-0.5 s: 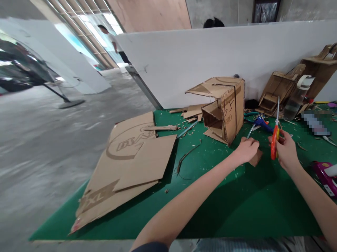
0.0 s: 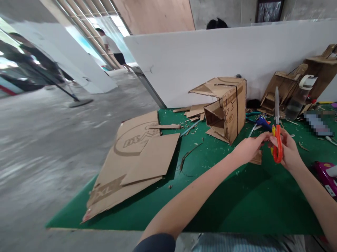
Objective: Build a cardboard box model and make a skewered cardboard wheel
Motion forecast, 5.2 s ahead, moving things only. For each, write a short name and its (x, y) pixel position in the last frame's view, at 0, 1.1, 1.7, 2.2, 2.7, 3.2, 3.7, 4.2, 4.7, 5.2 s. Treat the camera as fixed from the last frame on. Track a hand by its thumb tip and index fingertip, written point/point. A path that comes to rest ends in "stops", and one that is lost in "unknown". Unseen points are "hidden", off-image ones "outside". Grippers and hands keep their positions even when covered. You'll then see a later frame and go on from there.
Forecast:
scissors with red and yellow handles: (277, 129) (272, 132) (274, 129) (268, 137) (271, 139) (268, 134) (266, 130) (271, 136) stops
small skewered cardboard wheel piece: (256, 156) (256, 154) (256, 154) (256, 154) (267, 163) (250, 141) (241, 139) (235, 135) (240, 138) (238, 140)
left hand: (260, 147)/(271, 136) (261, 127)/(255, 141) (262, 129)/(255, 142) (260, 145)/(255, 145) (254, 154)/(250, 158) (248, 155)/(245, 155) (242, 148)/(240, 145) (234, 141)/(235, 133) (237, 144)/(239, 147) (237, 145)/(239, 149)
right hand: (270, 138)/(273, 128) (265, 139)/(271, 129) (268, 138)/(275, 128) (269, 144)/(272, 133) (277, 145)/(277, 135) (269, 140)/(274, 132) (260, 132)/(260, 126) (244, 137)/(239, 127) (241, 149)/(240, 133) (243, 146)/(235, 135)

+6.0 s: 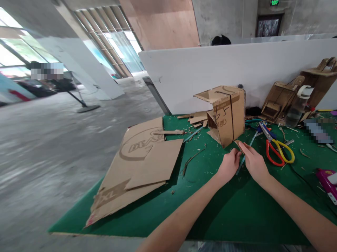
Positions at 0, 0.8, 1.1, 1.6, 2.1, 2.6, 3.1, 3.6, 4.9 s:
scissors with red and yellow handles: (273, 142) (273, 142) (273, 142) (273, 142) (273, 142) (273, 142) (273, 142) (270, 142) (264, 138)
small skewered cardboard wheel piece: (240, 147) (238, 148) (237, 148) (236, 149) (240, 152) (238, 150) (239, 148) (236, 134) (242, 120)
left hand: (239, 153)/(240, 157) (238, 153)/(240, 157) (237, 153)/(239, 158) (239, 151)/(237, 159) (240, 150)/(239, 157) (243, 151)/(240, 157) (241, 151)/(241, 155) (238, 140)/(237, 136) (242, 123)/(238, 123)
right hand: (246, 154)/(237, 143) (244, 155)/(236, 144) (244, 154)/(236, 144) (243, 158)/(234, 148) (243, 156)/(236, 144) (241, 153)/(236, 147) (245, 152)/(241, 141) (276, 149)/(275, 142) (257, 148)/(257, 134)

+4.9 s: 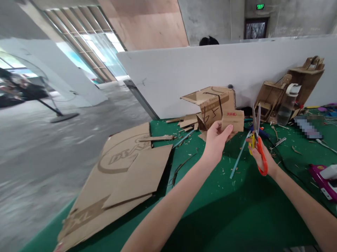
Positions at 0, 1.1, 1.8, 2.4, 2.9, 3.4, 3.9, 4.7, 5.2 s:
scissors with red and yellow handles: (257, 139) (249, 144) stops
small skewered cardboard wheel piece: (233, 121) (234, 126) (234, 128) (231, 125) (234, 128) (233, 129) (232, 129) (232, 130) (231, 127)
left hand: (233, 124)/(229, 124) (235, 129)/(234, 127) (235, 132)/(236, 130) (232, 127)/(231, 128) (234, 130)/(234, 130) (235, 130)/(235, 129) (236, 133)/(232, 130) (233, 130)/(234, 127) (232, 126)/(232, 125)
right hand: (250, 149)/(250, 134) (243, 155)/(244, 139) (245, 153)/(244, 145) unknown

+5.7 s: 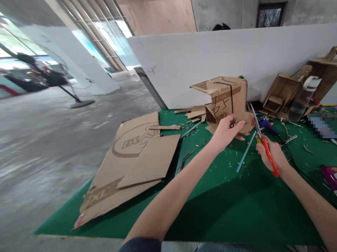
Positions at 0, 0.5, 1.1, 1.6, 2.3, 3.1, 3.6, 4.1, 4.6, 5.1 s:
left hand: (247, 121)/(245, 122) (242, 121)/(238, 115) (247, 123)/(241, 119) (246, 122)/(239, 119) (241, 118)/(238, 114) (246, 122)/(243, 119) (247, 123)/(245, 119) (240, 118)/(236, 110) (245, 123)/(240, 120) (242, 120)/(238, 118)
right hand: (256, 143)/(255, 141) (256, 145)/(258, 131) (255, 145)/(253, 135) (255, 145)/(253, 137) (257, 143)/(256, 139) (254, 147)/(254, 133) (258, 140)/(258, 141) (254, 147)/(256, 133) (255, 144)/(256, 136) (258, 141)/(261, 144)

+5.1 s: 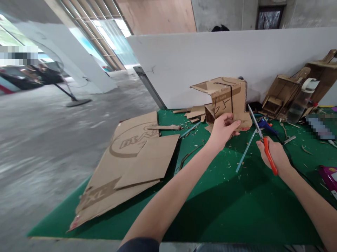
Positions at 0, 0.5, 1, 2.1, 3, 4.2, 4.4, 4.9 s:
left hand: (242, 120)/(238, 119) (239, 121)/(235, 112) (243, 123)/(238, 120) (245, 123)/(241, 120) (246, 123)/(243, 124) stops
right hand: (257, 141)/(260, 145) (253, 147)/(255, 134) (253, 145)/(255, 136) (251, 148)/(254, 135) (252, 147)/(255, 140) (253, 146)/(255, 136) (255, 143)/(258, 141) (255, 144)/(258, 142)

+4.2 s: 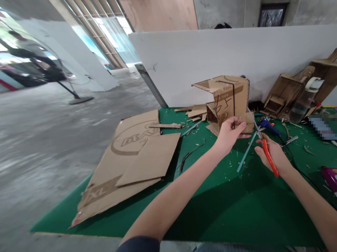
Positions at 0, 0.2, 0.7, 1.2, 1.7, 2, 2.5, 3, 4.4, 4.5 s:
left hand: (249, 122)/(245, 123) (249, 122)/(245, 125) (248, 122)/(244, 122) (250, 126)/(249, 126) (243, 120)/(239, 115) (246, 123)/(242, 120) (247, 123)/(243, 121) (247, 123)/(243, 120) (243, 120)/(240, 115) (241, 119)/(239, 114)
right hand: (255, 146)/(257, 135) (257, 143)/(260, 140) (257, 144)/(259, 142) (260, 141)/(263, 143) (256, 147)/(257, 135) (255, 148)/(255, 135) (255, 148)/(255, 141) (259, 142)/(262, 141) (258, 143)/(261, 137) (256, 146)/(259, 134)

